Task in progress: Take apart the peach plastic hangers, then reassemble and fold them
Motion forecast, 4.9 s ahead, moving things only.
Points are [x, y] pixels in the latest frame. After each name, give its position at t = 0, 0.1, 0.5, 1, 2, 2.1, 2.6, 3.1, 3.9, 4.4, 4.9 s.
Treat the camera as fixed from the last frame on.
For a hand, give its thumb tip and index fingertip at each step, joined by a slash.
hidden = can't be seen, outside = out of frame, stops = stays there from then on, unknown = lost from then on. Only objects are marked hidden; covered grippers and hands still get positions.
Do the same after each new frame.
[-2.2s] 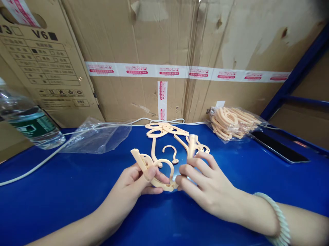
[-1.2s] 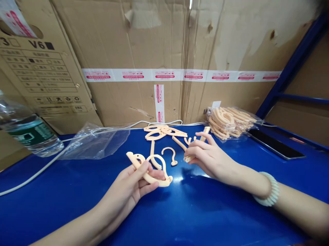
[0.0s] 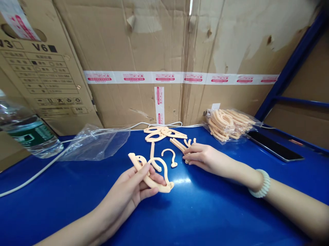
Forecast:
peach hanger arm: [147, 179] [147, 179] [152, 177] [155, 174] [160, 180] [161, 180] [162, 175] [143, 190] [151, 182] [156, 180] [151, 191]
peach hanger hook: [163, 162] [165, 163] [168, 165] [180, 186] [153, 203] [152, 205] [151, 212] [161, 191] [165, 166] [179, 164] [183, 174]
small peach hanger extension: [144, 161] [145, 161] [150, 162] [162, 158] [192, 195] [192, 195] [179, 188] [205, 136] [197, 148] stops
left hand: [153, 163]/[157, 174] [156, 165]/[159, 174] [164, 178]/[162, 171] [164, 173]/[162, 163] [163, 179]/[162, 176] [165, 181]/[160, 181] [163, 178]/[158, 182] [160, 167]/[162, 166] [154, 163]/[152, 164] [153, 174]/[147, 147] [168, 205]/[170, 213]
right hand: [188, 162]/[182, 162] [187, 163]/[182, 162] [185, 161]/[181, 162] [183, 183]/[168, 173] [170, 181]/[176, 192] [171, 183]/[179, 195] [175, 188]/[182, 200] [205, 138]/[198, 141] [180, 198]/[168, 184] [174, 204]/[179, 195] [171, 221]/[181, 209]

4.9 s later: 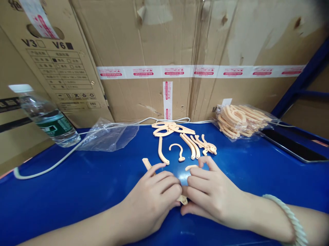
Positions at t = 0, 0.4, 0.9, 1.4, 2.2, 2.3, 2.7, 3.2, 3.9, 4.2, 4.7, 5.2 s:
peach hanger arm: [160, 181] [161, 173] [148, 148] [156, 148] [161, 146] [161, 147] [160, 145] [159, 148] stops
peach hanger hook: [192, 167] [188, 170] [189, 164] [181, 143] stops
peach hanger arm: hidden hidden hidden hidden hidden hidden hidden hidden [180, 128] [181, 128] [177, 150] [176, 180]
peach hanger arm: hidden hidden hidden hidden hidden hidden hidden hidden [186, 127] [187, 126] [186, 137] [177, 157]
peach hanger hook: hidden hidden hidden hidden hidden hidden hidden hidden hidden hidden [176, 144] [178, 170]
small peach hanger extension: hidden hidden hidden hidden hidden hidden hidden hidden hidden hidden [190, 144] [195, 165]
left hand: [176, 195]/[178, 202] [171, 195]/[172, 207] [157, 160]/[161, 164] [162, 166]/[169, 158] [163, 170]/[172, 165] [163, 170]/[172, 165] [161, 169]/[171, 164] [184, 161]/[184, 156] [180, 132]/[182, 127] [183, 130]/[187, 125] [174, 150]/[182, 134] [171, 163]/[175, 162]
right hand: [180, 209]/[189, 200] [177, 216]/[183, 207] [184, 174]/[182, 171] [180, 161]/[176, 158] [209, 155]/[199, 149] [210, 153]/[202, 148] [211, 152]/[201, 145] [205, 146]/[198, 141] [203, 146]/[199, 148] [202, 146]/[198, 150] [198, 141]/[193, 148] [187, 167]/[193, 175]

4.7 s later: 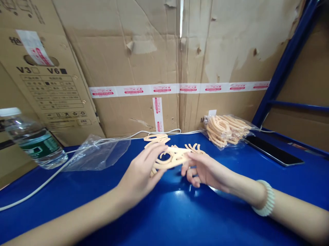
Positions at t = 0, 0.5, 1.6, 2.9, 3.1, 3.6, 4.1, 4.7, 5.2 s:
peach hanger arm: [166, 165] [164, 197] [160, 191] [154, 212] [150, 206] [139, 197] [141, 195] [150, 196] [154, 198]
peach hanger arm: [174, 151] [163, 172] [157, 211] [154, 220] [148, 204] [152, 192] [157, 188] [166, 184] [170, 181]
peach hanger hook: [164, 158] [167, 185] hidden hidden hidden hidden [150, 183] [161, 180] [168, 182]
small peach hanger extension: [177, 158] [180, 179] [193, 172] [209, 194] [203, 134] [200, 150] [194, 151] [193, 154] [193, 154]
small peach hanger extension: hidden hidden hidden hidden hidden [152, 194] [155, 190] [156, 187] [159, 179]
left hand: [163, 164]/[170, 149] [159, 179]/[163, 177] [172, 186]/[172, 188] [171, 186]/[170, 205] [170, 176]/[171, 193] [166, 172]/[172, 178] [162, 169]/[169, 168] [151, 153]/[166, 162] [167, 180]/[166, 194]
right hand: [184, 154]/[182, 161] [175, 181]/[182, 189] [177, 181]/[180, 183] [191, 183]/[178, 186] [197, 146]/[191, 137] [202, 150]/[196, 146] [196, 156]/[190, 148] [175, 208]/[165, 207] [177, 201]/[179, 206]

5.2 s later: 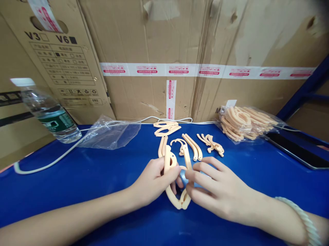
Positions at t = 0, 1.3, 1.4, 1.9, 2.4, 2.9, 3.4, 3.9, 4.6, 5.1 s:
peach hanger arm: [168, 182] [167, 172] [166, 172] [165, 170] [165, 170] [165, 170] [166, 175] [174, 178] [170, 157] [175, 159]
peach hanger arm: [188, 168] [212, 160] [213, 160] [217, 142] [199, 142] [200, 144] stops
peach hanger hook: [182, 168] [184, 157] [183, 157] [182, 155] [182, 155] [182, 155] [183, 160] [188, 158] [194, 176] [191, 173]
small peach hanger extension: [173, 164] [166, 153] [166, 153] [163, 151] [163, 150] [163, 150] [169, 153] [170, 162] [178, 145] [181, 164]
left hand: [182, 166]/[180, 180] [177, 153]/[175, 170] [176, 152]/[173, 166] [175, 150]/[169, 163] [176, 150]/[170, 164] [176, 150]/[170, 164] [180, 156]/[175, 169] [185, 175]/[178, 166] [176, 159]/[178, 164] [178, 162]/[186, 160]
right hand: [192, 188]/[193, 192] [197, 180]/[194, 188] [197, 180]/[194, 187] [210, 150]/[207, 149] [209, 148]/[203, 153] [208, 152]/[203, 158] [198, 180]/[182, 177] [197, 175]/[192, 176] [198, 180]/[188, 182] [200, 169]/[190, 156]

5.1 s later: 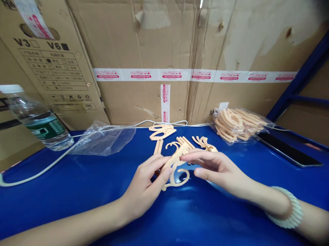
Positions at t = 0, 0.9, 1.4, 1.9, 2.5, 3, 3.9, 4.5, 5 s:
peach hanger arm: [169, 163] [174, 175] [174, 182] [173, 180] [155, 188] [145, 184] [165, 180] [167, 174] [159, 176]
peach hanger hook: [185, 178] [168, 202] [166, 208] [163, 215] [164, 201] [151, 181] [178, 161] [205, 167] [198, 171]
small peach hanger extension: [174, 168] [211, 194] [207, 202] [191, 184] [214, 139] [206, 143] stops
left hand: [172, 167]/[180, 164] [173, 177]/[180, 172] [177, 184]/[171, 187] [173, 179]/[170, 189] [172, 165]/[173, 178] [167, 152]/[165, 165] [164, 150]/[163, 160] [184, 191]/[185, 188] [176, 198]/[176, 209]
right hand: [193, 173]/[183, 160] [186, 175]/[189, 186] [181, 185]/[189, 198] [188, 190]/[193, 203] [209, 142]/[206, 146] [207, 146]/[199, 149] [186, 199]/[179, 188] [189, 200]/[189, 196] [186, 211]/[190, 205]

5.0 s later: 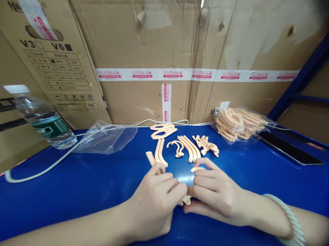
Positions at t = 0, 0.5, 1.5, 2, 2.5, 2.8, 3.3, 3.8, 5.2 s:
peach hanger arm: [160, 174] [160, 172] [152, 146] [149, 148] [154, 149] [154, 148] [155, 147] [155, 149] [153, 155]
peach hanger hook: [198, 169] [199, 167] [196, 168] [195, 154] [182, 146] stops
left hand: [177, 194]/[177, 205] [177, 193]/[180, 201] [156, 166]/[161, 170] [150, 165]/[162, 170] [152, 167]/[159, 169] [153, 172]/[163, 168] [154, 176]/[167, 167] [153, 174]/[167, 167] [157, 144]/[159, 138]
right hand: [187, 207]/[191, 201] [187, 207]/[188, 199] [187, 178]/[189, 172] [186, 165]/[183, 161] [177, 156]/[176, 155] [177, 158]/[172, 152] [212, 160]/[198, 143] [210, 161]/[200, 154] [205, 143]/[197, 139]

